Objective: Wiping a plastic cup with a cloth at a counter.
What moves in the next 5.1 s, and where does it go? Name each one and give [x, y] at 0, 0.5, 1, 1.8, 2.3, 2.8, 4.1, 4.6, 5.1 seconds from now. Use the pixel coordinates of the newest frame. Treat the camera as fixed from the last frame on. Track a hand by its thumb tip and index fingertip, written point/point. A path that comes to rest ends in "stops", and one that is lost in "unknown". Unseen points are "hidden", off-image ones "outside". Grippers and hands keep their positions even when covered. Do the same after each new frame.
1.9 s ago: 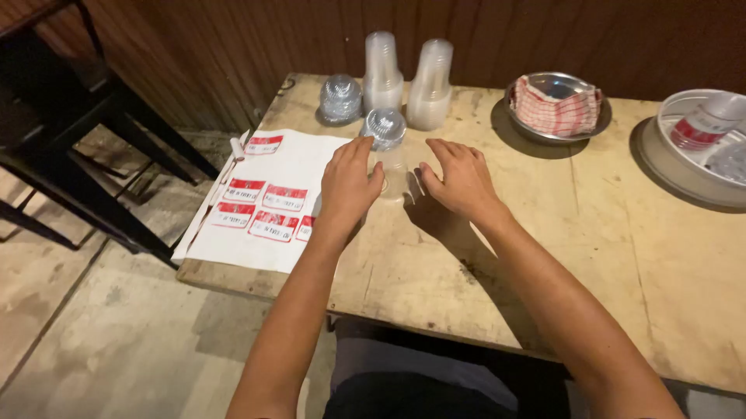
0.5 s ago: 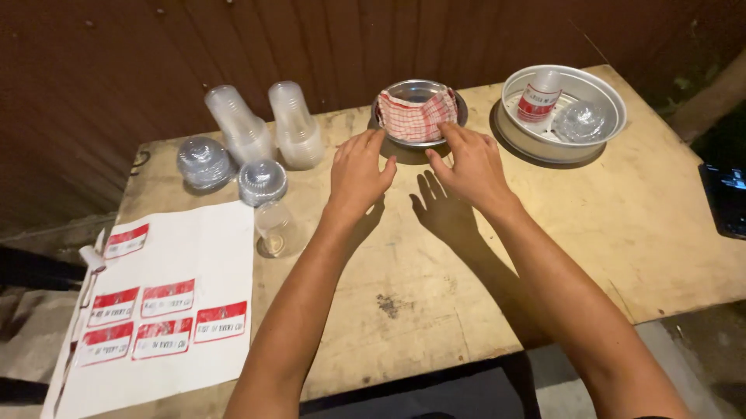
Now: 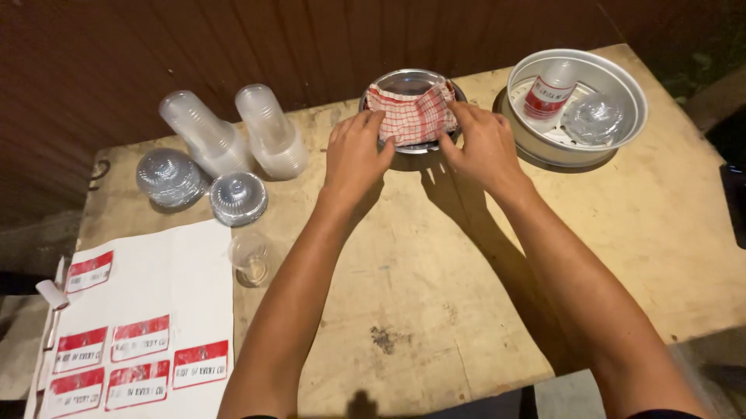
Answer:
red and white checkered cloth: [411, 116] [411, 116] [410, 108] [407, 103] [411, 98] [415, 115] [408, 92] [410, 96] [414, 90]
left hand: [392, 141]/[384, 114] [396, 115]/[391, 87] [384, 114]/[393, 100] [378, 104]/[392, 94] [386, 101]/[395, 81] [397, 111]/[381, 78] [390, 98]/[399, 71] [422, 92]/[423, 93] [424, 95]/[426, 97]
right hand: [438, 136]/[447, 103] [443, 108]/[448, 80] [440, 112]/[431, 85] [431, 109]/[435, 97] [437, 99]/[433, 76] [428, 101]/[446, 82] [422, 89]/[422, 85] [426, 122]/[415, 115] [422, 115]/[416, 110]

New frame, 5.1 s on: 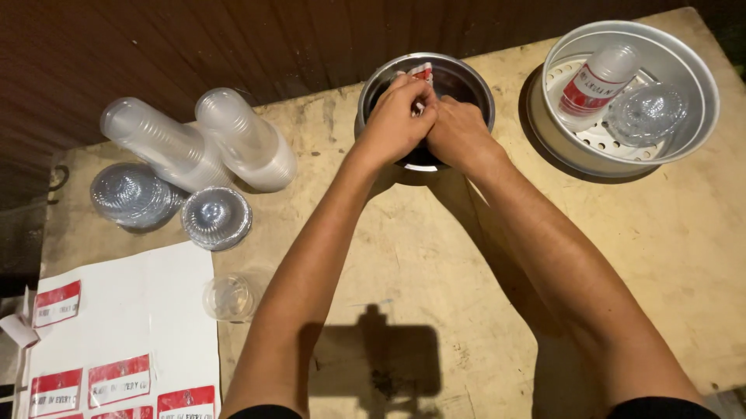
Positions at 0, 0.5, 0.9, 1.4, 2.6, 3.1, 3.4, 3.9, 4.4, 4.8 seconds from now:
red and white checkered cloth: [420, 90] [423, 79] [423, 77] [423, 73] [432, 102] [428, 104] [429, 100] [442, 91] [463, 86] [477, 103]
left hand: [432, 108]/[433, 110] [419, 113]/[434, 99] [414, 118]/[443, 80] [409, 115]/[449, 77] [411, 114]/[412, 90] [411, 112]/[415, 106] [404, 110]/[412, 85] [403, 107]/[408, 71] [406, 115]/[414, 62] [401, 140]/[409, 75]
right hand: [429, 121]/[422, 112] [429, 114]/[418, 94] [427, 113]/[421, 80] [424, 116]/[425, 94] [455, 110]/[451, 100] [450, 114]/[447, 101] [463, 116]/[452, 91] [483, 101]/[473, 67] [522, 105]/[517, 59] [550, 131]/[553, 70]

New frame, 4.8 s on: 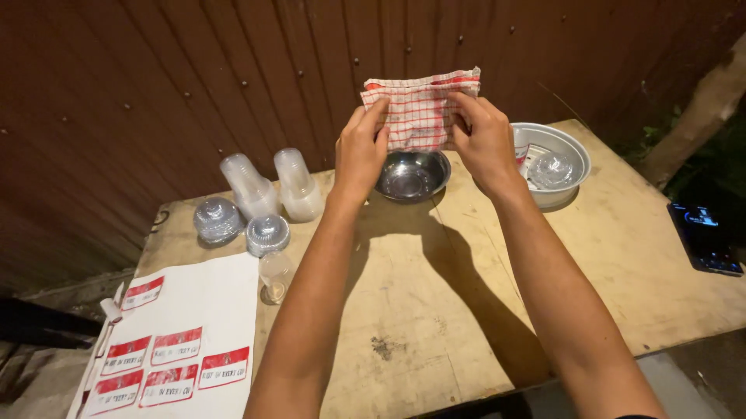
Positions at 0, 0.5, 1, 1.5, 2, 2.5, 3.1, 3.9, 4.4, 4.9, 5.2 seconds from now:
red and white checkered cloth: [420, 111] [400, 109] [381, 131] [381, 163] [376, 173] [378, 174] [382, 177] [380, 176] [380, 179] [375, 178] [371, 176]
left hand: [387, 131]/[389, 97] [364, 134]/[361, 97] [347, 160]/[340, 122] [354, 185]/[349, 153] [351, 194]/[346, 164] [358, 191]/[353, 165] [359, 202]/[353, 161] [358, 199]/[352, 163] [363, 201]/[357, 166] [374, 206]/[375, 155] [358, 192]/[366, 172]
right hand: [457, 125]/[448, 95] [441, 120]/[432, 92] [423, 138]/[413, 112] [415, 169]/[407, 146] [406, 179]/[400, 159] [406, 179]/[400, 161] [412, 181]/[403, 162] [411, 182]/[406, 162] [408, 188]/[400, 156] [376, 205]/[370, 180] [393, 182]/[389, 177]

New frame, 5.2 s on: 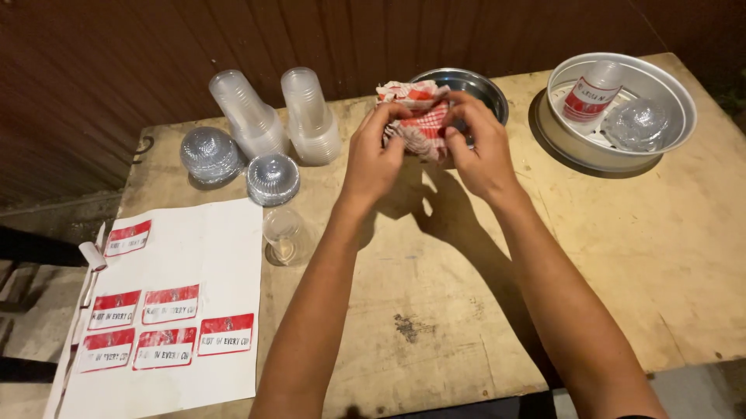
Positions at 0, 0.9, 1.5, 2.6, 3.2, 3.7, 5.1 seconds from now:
left hand: [398, 140]/[413, 114] [404, 146]/[417, 106] [407, 151]/[416, 97] [409, 152]/[419, 104] [420, 159]/[425, 104] [427, 136]/[415, 103] [429, 168]/[425, 93]
right hand: [448, 130]/[443, 122] [435, 140]/[442, 98] [434, 138]/[432, 108] [439, 146]/[436, 114] [440, 139]/[450, 96] [434, 148]/[421, 126] [430, 142]/[431, 111]

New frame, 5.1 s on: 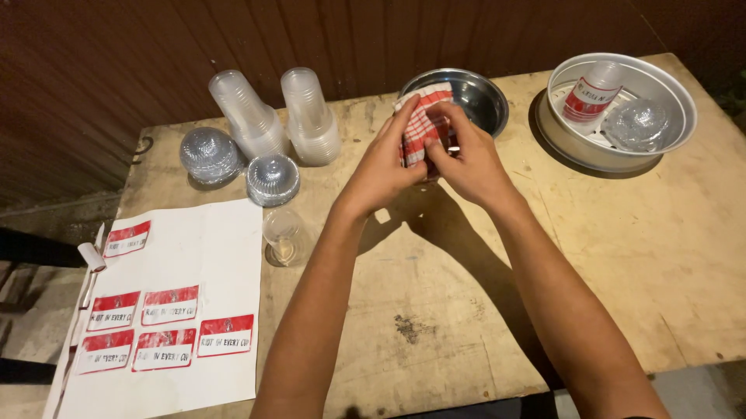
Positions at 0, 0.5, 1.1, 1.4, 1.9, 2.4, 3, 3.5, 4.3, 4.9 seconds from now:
red and white checkered cloth: [425, 126] [439, 117] [437, 125] [421, 144] [362, 182] [314, 205] [318, 211] [345, 208] [351, 197] [285, 214]
clear plastic cup: [282, 235] [282, 235] [282, 235] [282, 235] hidden hidden [298, 246] [303, 230] [297, 192] [234, 222]
left hand: [427, 167]/[422, 91] [409, 163]/[403, 100] [408, 170]/[401, 108] [384, 189]/[377, 130] [330, 220]/[314, 168] [294, 249]/[261, 202] [305, 256]/[291, 211] [315, 250]/[284, 204] [315, 224]/[283, 170] [251, 253]/[201, 198]
right hand: [428, 141]/[429, 109] [437, 139]/[439, 101] [432, 150]/[439, 107] [419, 168]/[422, 124] [362, 204]/[357, 160] [316, 225]/[309, 184] [325, 225]/[314, 192] [347, 223]/[341, 185] [352, 210]/[346, 169] [292, 228]/[276, 188]

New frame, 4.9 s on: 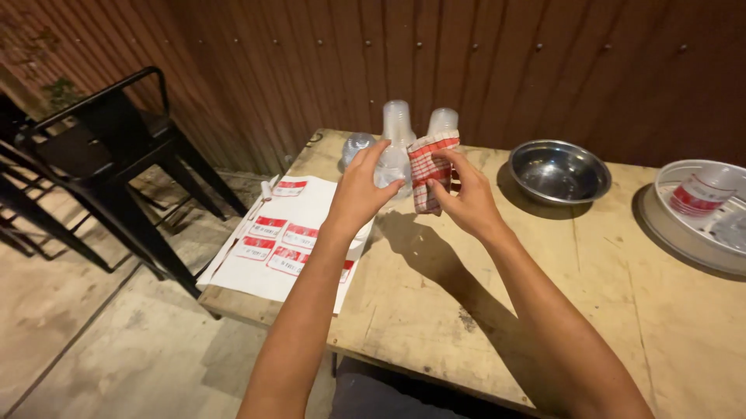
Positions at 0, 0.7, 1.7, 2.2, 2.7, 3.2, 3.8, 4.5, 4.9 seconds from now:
red and white checkered cloth: [432, 170] [363, 182] [361, 191] [362, 196] [364, 198] [356, 207] [378, 198] [341, 219] [366, 202]
clear plastic cup: [393, 170] [326, 188] [331, 206] [332, 212] [334, 206] [332, 207] [339, 209] [335, 205] [338, 212]
left hand: [403, 185]/[391, 141] [342, 202]/[315, 158] [347, 213]/[312, 183] [347, 218]/[314, 192] [346, 212]/[313, 188] [346, 218]/[318, 189] stops
right hand: [432, 182]/[435, 151] [363, 197]/[360, 167] [361, 208]/[354, 181] [359, 213]/[359, 186] [364, 212]/[362, 186] [360, 224]/[352, 204] [381, 212]/[377, 186] [353, 240]/[336, 221] [370, 219]/[362, 198]

